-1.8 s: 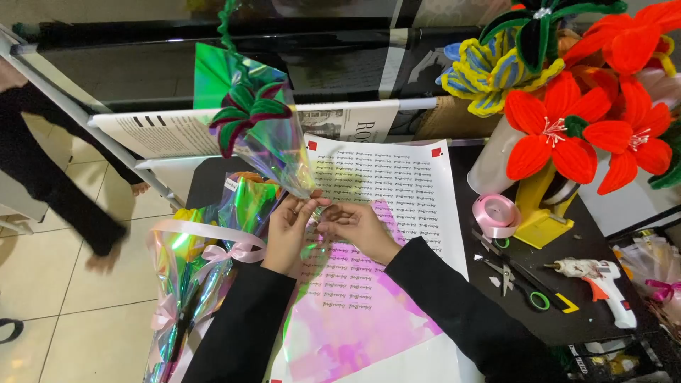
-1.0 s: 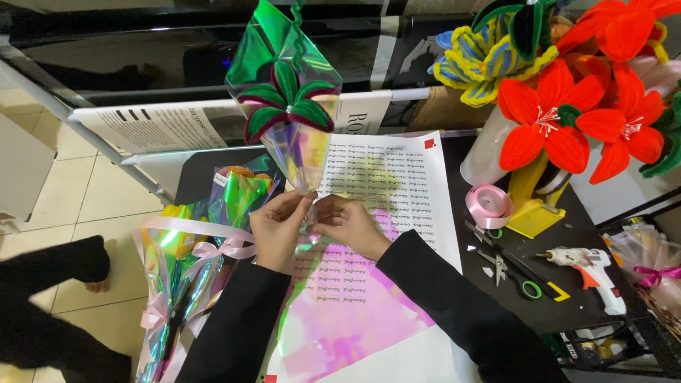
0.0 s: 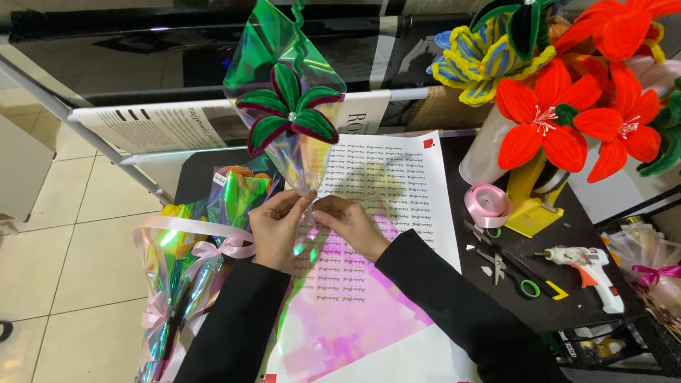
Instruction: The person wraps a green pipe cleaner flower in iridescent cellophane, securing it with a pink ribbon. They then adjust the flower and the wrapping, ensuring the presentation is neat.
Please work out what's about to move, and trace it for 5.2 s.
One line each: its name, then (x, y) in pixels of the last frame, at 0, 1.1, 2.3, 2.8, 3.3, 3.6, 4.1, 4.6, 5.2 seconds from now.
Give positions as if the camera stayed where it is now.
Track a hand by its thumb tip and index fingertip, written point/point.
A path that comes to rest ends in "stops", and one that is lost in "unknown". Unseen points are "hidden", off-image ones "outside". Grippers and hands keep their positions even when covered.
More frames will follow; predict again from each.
green pipe cleaner flower in iridescent cellophane: (293, 126) (310, 136) (297, 135) (303, 135) (290, 120) (286, 119) (284, 116) (291, 105) (287, 103)
right hand: (314, 213)/(307, 210) (316, 224)/(313, 215) (308, 227)/(309, 212) (318, 208)/(308, 206) (321, 202)/(307, 212) (323, 202)/(308, 210) (312, 219)/(305, 214) (319, 214)/(315, 196) (316, 218)/(317, 202)

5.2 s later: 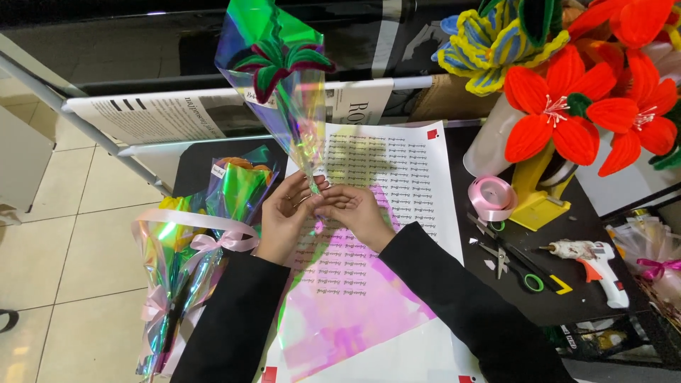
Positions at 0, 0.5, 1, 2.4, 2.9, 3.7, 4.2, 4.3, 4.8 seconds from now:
green pipe cleaner flower in iridescent cellophane: (287, 94) (275, 93) (229, 108) (242, 104) (284, 116) (302, 117) (298, 109) (294, 108) (304, 112)
left hand: (312, 200)/(301, 171) (308, 192)/(298, 169) (301, 185)/(289, 177) (301, 182)/(304, 173) (319, 189)/(318, 183) (313, 195)/(310, 177) (314, 195)/(306, 177) (315, 193)/(306, 175) (327, 198)/(314, 182)
right hand: (316, 213)/(318, 196) (316, 206)/(311, 197) (319, 206)/(319, 199) (310, 209)/(303, 202) (315, 218)/(313, 203) (339, 181)/(318, 190) (339, 183)/(318, 188) (336, 183)/(319, 186) (312, 202)/(316, 180)

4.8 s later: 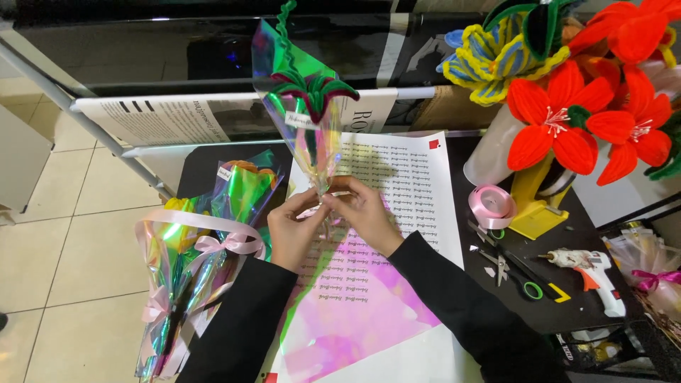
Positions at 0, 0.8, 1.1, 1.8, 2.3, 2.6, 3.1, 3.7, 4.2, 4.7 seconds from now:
green pipe cleaner flower in iridescent cellophane: (312, 117) (389, 163) (367, 219) (367, 255) (360, 279) (355, 278) (353, 284) (352, 296) (355, 300) (365, 305)
left hand: (331, 202)/(319, 186) (333, 263)/(343, 247) (298, 293)/(298, 263) (347, 293)/(341, 278) (329, 300)/(324, 285) (330, 298)/(326, 289) (341, 299)/(347, 299) (326, 301)/(342, 304) (336, 303)/(351, 307) (338, 301)/(349, 310)
right hand: (318, 205)/(321, 184) (417, 249)/(399, 234) (427, 270)/(426, 274) (426, 306)/(434, 305) (427, 306)/(431, 314) (422, 305)/(422, 309) (396, 298)/(348, 300) (359, 293)/(323, 285) (369, 292)/(342, 291) (351, 306)/(357, 307)

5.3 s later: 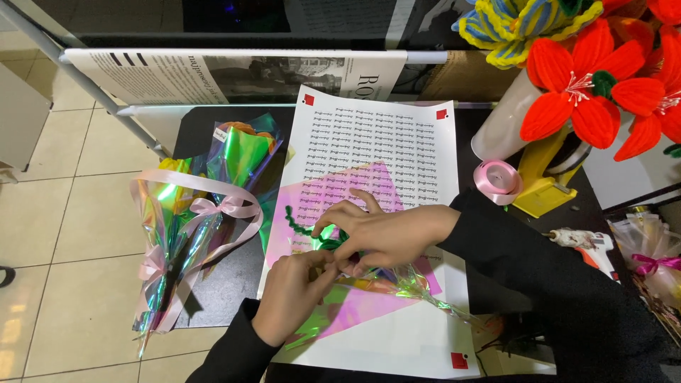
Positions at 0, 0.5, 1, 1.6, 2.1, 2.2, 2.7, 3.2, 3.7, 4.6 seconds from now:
green pipe cleaner flower in iridescent cellophane: (364, 274) (366, 274) (366, 271) (365, 271) (367, 271) (366, 271) (354, 278) (356, 286) stops
left hand: (336, 265)/(342, 276) (336, 265)/(332, 273) (334, 264)/(330, 270) (335, 267)/(335, 268) (332, 272)/(337, 271) (335, 274)/(339, 270) (340, 304)/(334, 277) (326, 288)/(336, 291) (323, 302)/(338, 293) (321, 306)/(334, 308)
right hand: (355, 274)/(361, 276) (357, 271)/(362, 279) (353, 270)/(362, 276) (347, 276)/(352, 276) (351, 287)/(349, 286) (349, 282)/(348, 283) (337, 285)/(338, 290) (337, 294)/(336, 294) (335, 303)/(333, 302) (340, 310)/(317, 304)

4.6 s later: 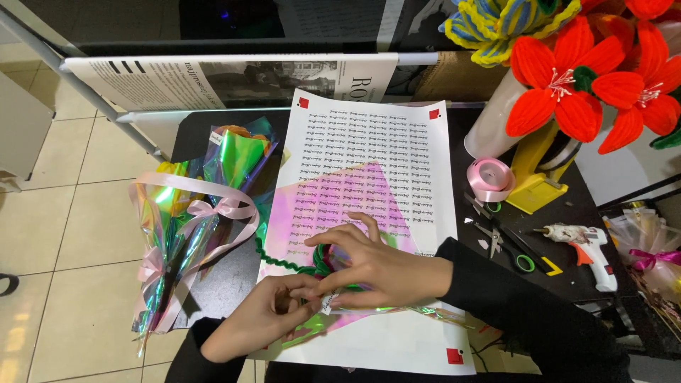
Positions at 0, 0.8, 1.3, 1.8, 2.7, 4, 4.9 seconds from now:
green pipe cleaner flower in iridescent cellophane: (349, 287) (348, 258) (397, 132) (377, 118) (372, 128) (366, 140) (355, 135)
left hand: (317, 303)/(330, 305) (299, 277)/(308, 260) (305, 219)/(299, 196) (363, 191)/(354, 173) (327, 167)/(319, 152) (356, 168)/(339, 115) (300, 157)/(296, 88)
right hand: (335, 305)/(312, 301) (414, 305)/(419, 299) (379, 230)/(370, 223) (359, 217)/(353, 204) (359, 211)/(356, 201) (352, 224)/(348, 217) (354, 228)/(347, 222)

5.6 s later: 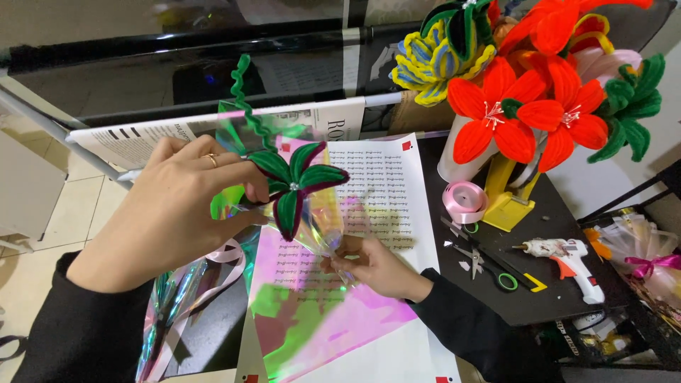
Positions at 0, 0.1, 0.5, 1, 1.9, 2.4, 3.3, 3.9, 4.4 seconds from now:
green pipe cleaner flower in iridescent cellophane: (298, 195) (297, 194) (296, 192) (295, 193) (290, 200) (327, 170) (348, 174) (353, 226) (349, 190)
left hand: (266, 219)/(255, 204) (265, 222)/(262, 199) (268, 238)/(265, 225) (276, 241)/(261, 241) (282, 246)/(261, 243) (260, 180)/(255, 146) (354, 250)/(327, 187) (346, 293)/(293, 185) (285, 139)/(298, 90)
right hand: (330, 261)/(322, 265) (330, 260)/(322, 264) (332, 260)/(323, 262) (333, 264)/(326, 265) (334, 273)/(326, 277) (339, 243)/(330, 234) (338, 241)/(337, 227) (352, 242)/(349, 229) (339, 236)/(330, 231)

